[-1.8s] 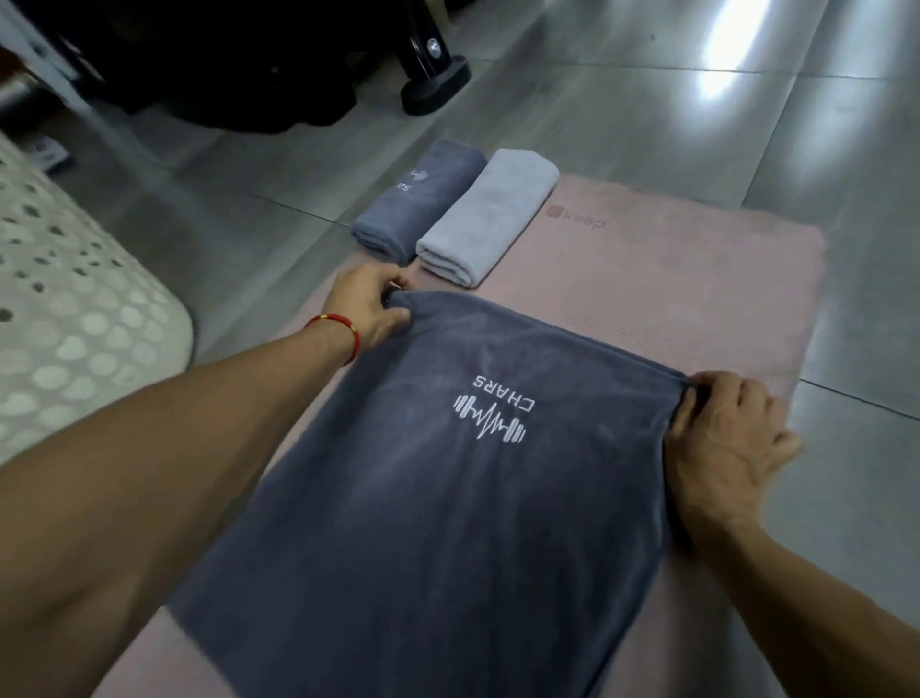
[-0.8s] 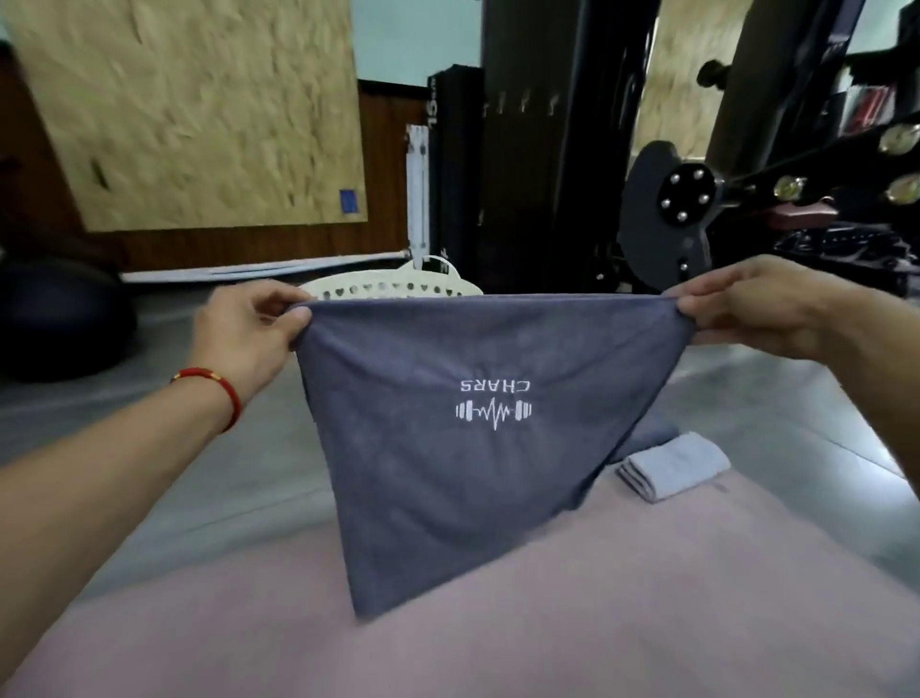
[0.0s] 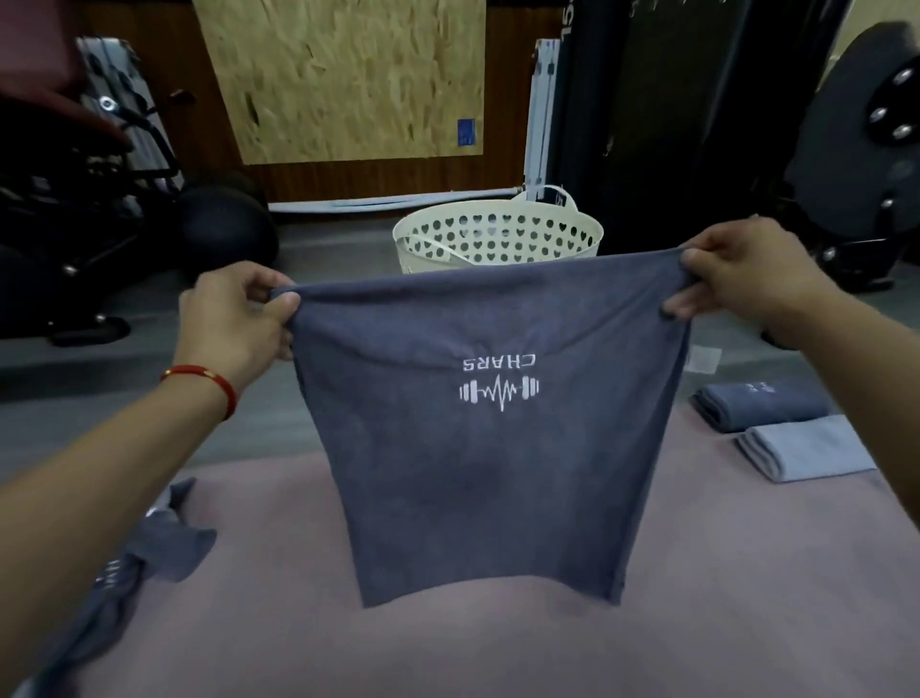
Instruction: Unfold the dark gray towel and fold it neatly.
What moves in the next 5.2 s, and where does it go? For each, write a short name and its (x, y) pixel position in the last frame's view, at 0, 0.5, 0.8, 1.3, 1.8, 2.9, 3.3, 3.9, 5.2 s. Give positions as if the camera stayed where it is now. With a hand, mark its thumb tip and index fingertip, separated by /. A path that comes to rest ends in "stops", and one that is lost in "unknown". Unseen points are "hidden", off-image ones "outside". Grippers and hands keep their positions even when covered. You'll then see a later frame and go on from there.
dark gray towel with white logo: (492, 425) (485, 450) (483, 564) (485, 629) (492, 652) (507, 658) (511, 648) (510, 648) (503, 663)
left hand: (287, 294)/(293, 291) (317, 421)/(317, 415) (328, 682)/(341, 679) outside (419, 664)/(431, 635) (547, 582)/(526, 532) (547, 583)/(527, 533) (546, 582)/(526, 533) (475, 524)/(465, 496)
right hand: (684, 257)/(676, 265) (666, 363)/(658, 371) (639, 639)/(633, 646) outside (627, 559)/(640, 566) (559, 474)/(568, 471) (578, 458)/(583, 464) (564, 446)/(571, 442) (565, 465)/(581, 469)

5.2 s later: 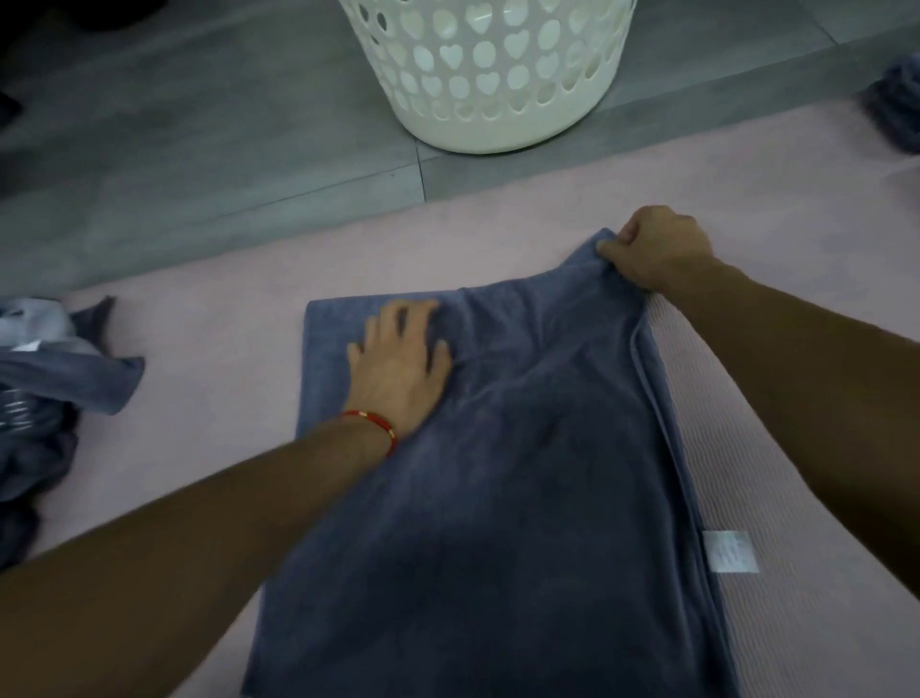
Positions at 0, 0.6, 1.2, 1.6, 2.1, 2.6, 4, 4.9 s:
dark gray towel with white logo: (489, 496) (484, 498) (483, 466) (485, 453) (487, 452) (473, 470) (438, 472) (410, 544)
left hand: (446, 342)/(435, 303) (334, 331)/(336, 335) (336, 281)/(329, 282) (317, 277)/(324, 252) (437, 355)/(425, 305) (428, 468)/(430, 401) (257, 683)/(275, 651) (179, 655)/(187, 631)
right hand: (602, 241)/(630, 245) (601, 251)/(609, 234) (610, 243)/(626, 240) (632, 214)/(639, 218) (634, 225)/(643, 220) (661, 485)/(670, 408) (680, 655)/(681, 624) (739, 669)/outside

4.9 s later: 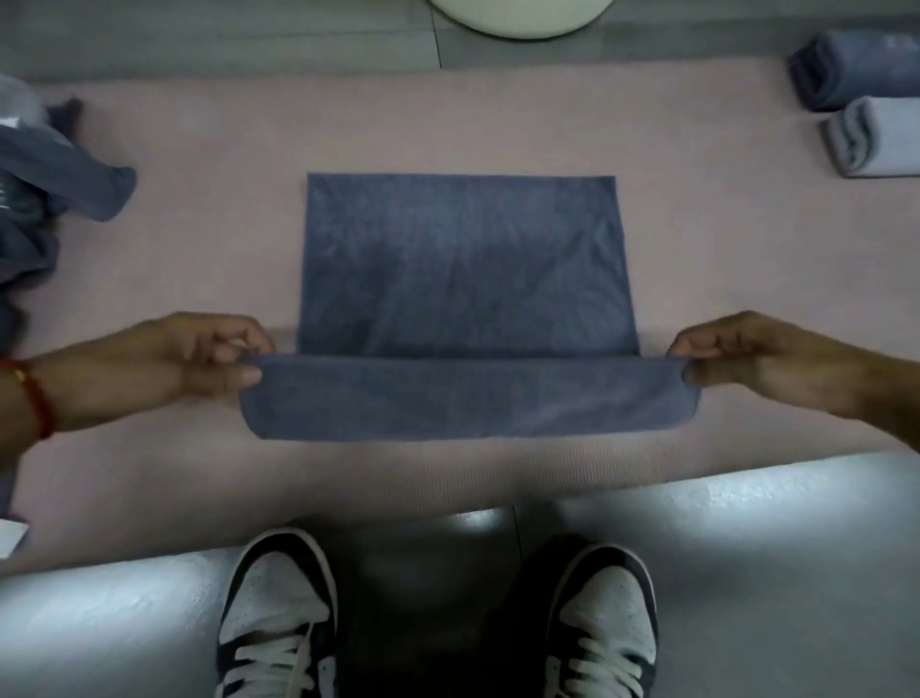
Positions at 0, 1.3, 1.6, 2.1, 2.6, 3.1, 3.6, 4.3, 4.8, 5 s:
dark gray towel with white logo: (467, 309) (470, 257) (466, 256) (467, 256) (409, 246) (386, 261) (390, 261) (536, 343) (520, 336) (521, 337)
left hand: (270, 380)/(267, 372) (419, 253)/(416, 209) (443, 309)/(443, 258) (440, 317)/(438, 266) (376, 271)/(375, 243) (308, 293)/(313, 286) (323, 307)/(301, 295) (472, 275)/(495, 260) (515, 347)/(524, 294) (511, 353)/(512, 300)
right hand: (682, 379)/(670, 391) (573, 227)/(580, 189) (612, 248)/(642, 245) (597, 236)/(614, 241) (456, 186)/(468, 187) (353, 222)/(360, 239) (426, 180)/(469, 163) (607, 372)/(611, 403) (542, 330)/(562, 281) (543, 379)/(545, 322)

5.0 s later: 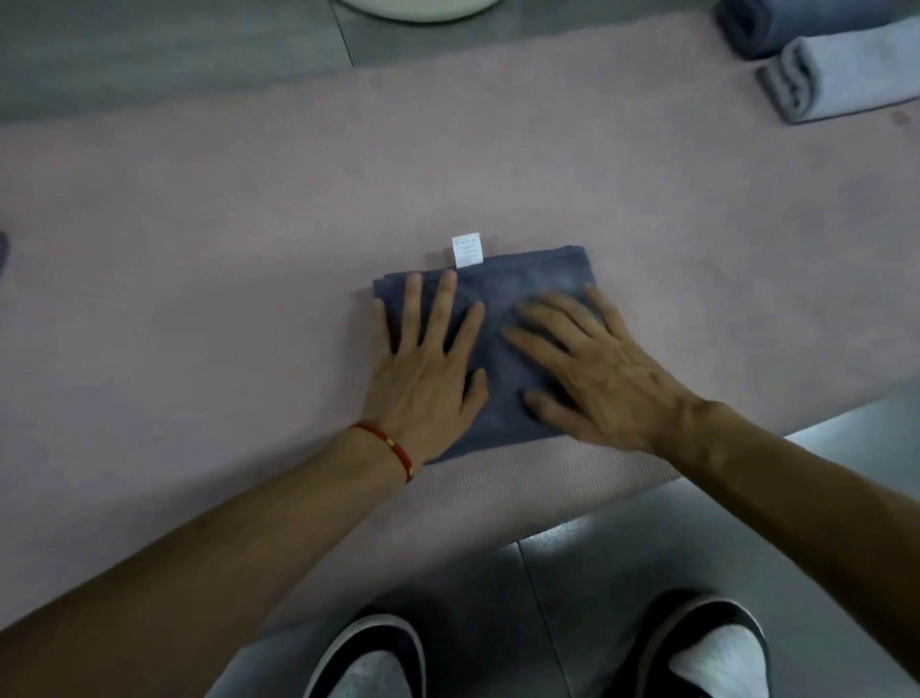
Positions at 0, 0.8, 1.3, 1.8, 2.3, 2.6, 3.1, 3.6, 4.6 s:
dark gray towel with white logo: (492, 353) (488, 313) (472, 296) (473, 298) (486, 295) (524, 270) (658, 117) (651, 42) (653, 33)
left hand: (484, 373)/(474, 312) (421, 342)/(412, 321) (400, 283)/(371, 289) (410, 285)/(377, 294) (417, 290)/(377, 293) (444, 249)/(436, 260) (588, 89)/(573, 108) (599, 20)/(592, 31) (681, 64)/(700, 19)
right hand: (524, 396)/(514, 331) (571, 319)/(581, 307) (557, 231)/(593, 203) (537, 250)/(537, 229) (560, 256)/(599, 261) (603, 243)/(597, 253) (748, 61)/(746, 89) (741, 59)/(737, 62) (705, 91)/(734, 47)

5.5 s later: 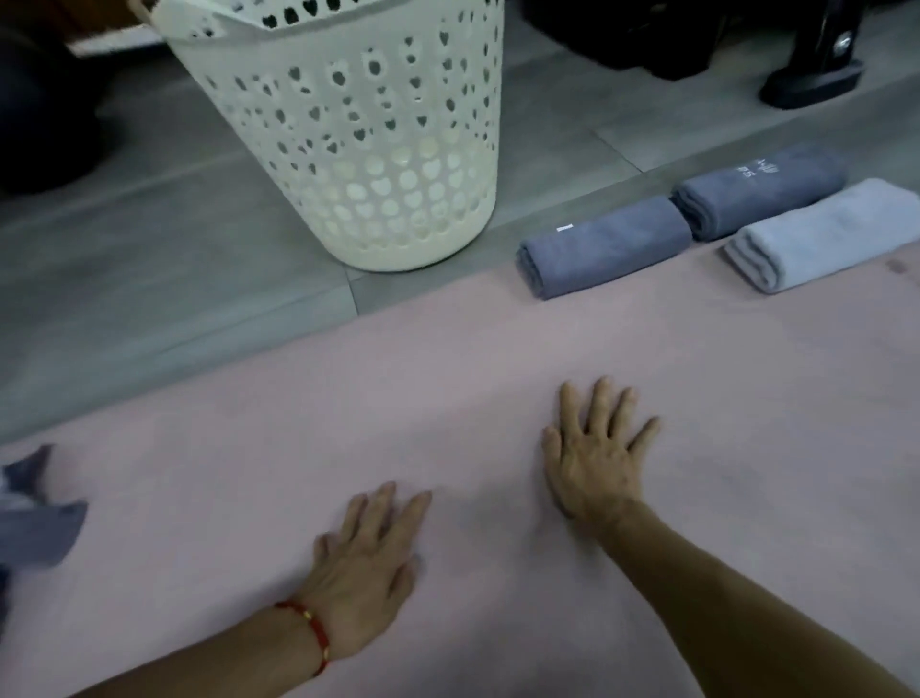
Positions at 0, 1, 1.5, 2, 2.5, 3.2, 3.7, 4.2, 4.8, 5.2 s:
dark gray towel with white logo: (36, 533) outside outside (263, 636) (241, 679) (268, 662) (275, 667) (337, 559) (329, 690) (439, 676)
left hand: (419, 551)/(429, 489) outside outside/(34, 651) (261, 684)/(235, 596) (294, 672)/(284, 680) (102, 678)/(94, 697) (179, 510)/(141, 546) (149, 416)/(155, 392) (321, 585)/(307, 591) (390, 522)/(415, 502)
right hand: (553, 428)/(574, 389) outside/(40, 697) (93, 592)/(67, 571) (546, 477)/(521, 443) outside/(358, 613) outside/(203, 695) (324, 564)/(311, 567) (460, 461)/(457, 464) (272, 488)/(315, 552) outside

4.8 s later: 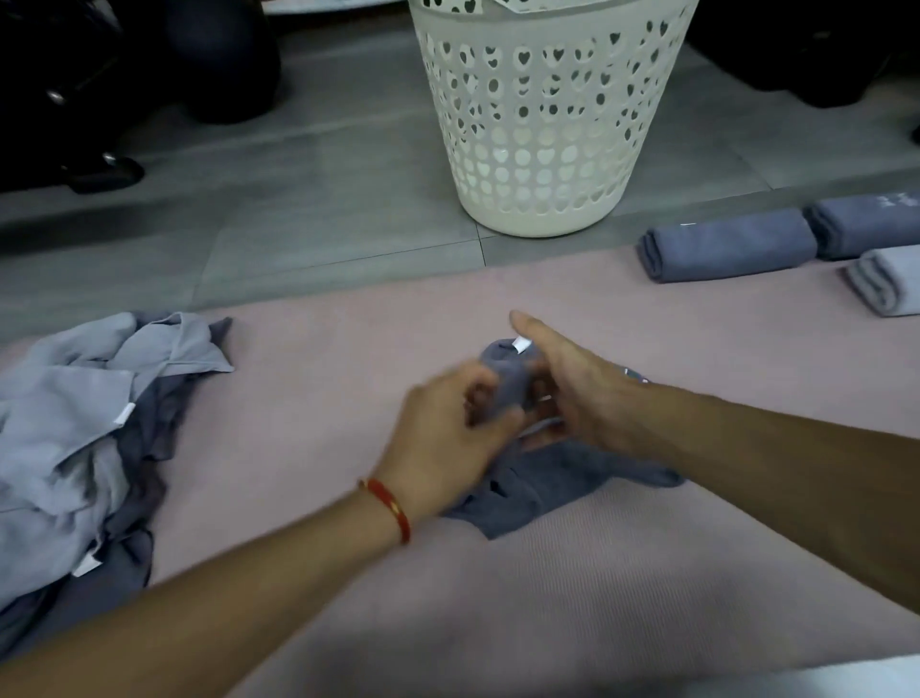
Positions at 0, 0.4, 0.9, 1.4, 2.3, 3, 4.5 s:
dark gray towel with white logo: (539, 453) (584, 493) (610, 516) (573, 391) outside (465, 40) (726, 405)
left hand: (510, 411)/(507, 408) (533, 406)/(551, 397) (574, 454)/(570, 443) (461, 279)/(458, 264) unknown
right hand: (489, 338)/(495, 399) (682, 580)/(687, 590) (803, 655)/(808, 624) (788, 436)/(799, 446) unknown

